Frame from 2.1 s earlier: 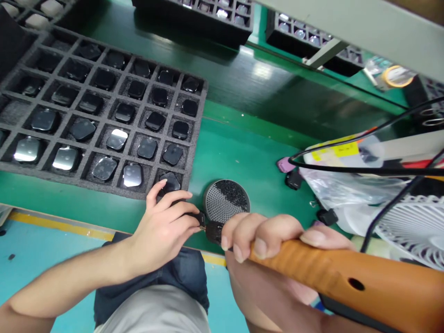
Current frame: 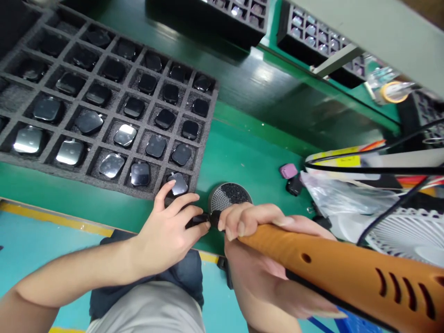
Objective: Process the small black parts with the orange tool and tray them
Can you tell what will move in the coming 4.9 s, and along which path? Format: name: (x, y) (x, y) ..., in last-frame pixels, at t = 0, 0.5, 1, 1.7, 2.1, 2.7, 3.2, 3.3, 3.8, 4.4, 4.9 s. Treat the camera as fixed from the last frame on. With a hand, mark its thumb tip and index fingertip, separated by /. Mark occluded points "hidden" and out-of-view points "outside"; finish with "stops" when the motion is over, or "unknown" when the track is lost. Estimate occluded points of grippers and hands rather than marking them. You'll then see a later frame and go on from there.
orange electric screwdriver: (306, 262) (348, 273) (352, 257) (347, 256) (361, 291) (318, 279) (374, 281) (390, 285) (342, 250) (358, 296) (331, 280)
left hand: (201, 229)/(209, 227) (203, 230)/(208, 224) (202, 234)/(204, 228) (202, 235)/(209, 233) (206, 239)/(209, 230) (207, 237)/(209, 231) (205, 243)/(206, 228) (205, 243)/(206, 227) (200, 233)/(200, 228) (190, 230)/(206, 232) (191, 230)/(206, 232)
right hand: (377, 331)/(285, 226) outside/(310, 231) (410, 314)/(327, 228) (419, 320)/(327, 231) unknown

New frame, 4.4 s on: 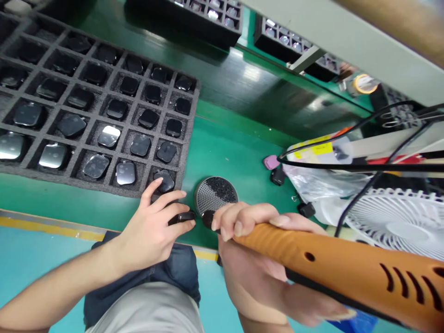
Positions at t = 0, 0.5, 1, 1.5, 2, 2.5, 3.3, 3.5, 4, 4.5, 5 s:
orange electric screwdriver: (309, 259) (288, 248) (307, 243) (323, 239) (315, 238) (311, 238) (350, 275) (306, 258) (307, 258) (336, 271) (336, 270)
left hand: (179, 225)/(194, 225) (180, 225)/(194, 225) (177, 223)/(194, 225) (181, 228)/(194, 223) (186, 231)/(192, 226) (189, 232)/(194, 227) (192, 234)/(196, 229) (192, 234)/(195, 229) (190, 232)/(195, 228) (195, 235)/(191, 223) (191, 226)/(190, 227)
right hand: (384, 311)/(284, 227) (389, 320)/(266, 216) unknown

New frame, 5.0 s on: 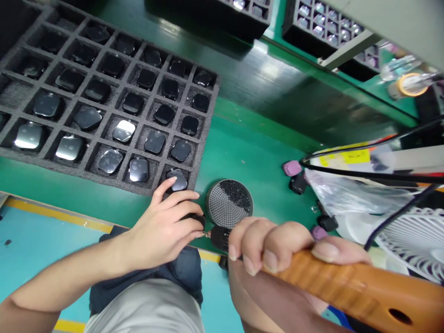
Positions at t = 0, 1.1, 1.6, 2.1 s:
orange electric screwdriver: (397, 313) (333, 276) (304, 273) (319, 269)

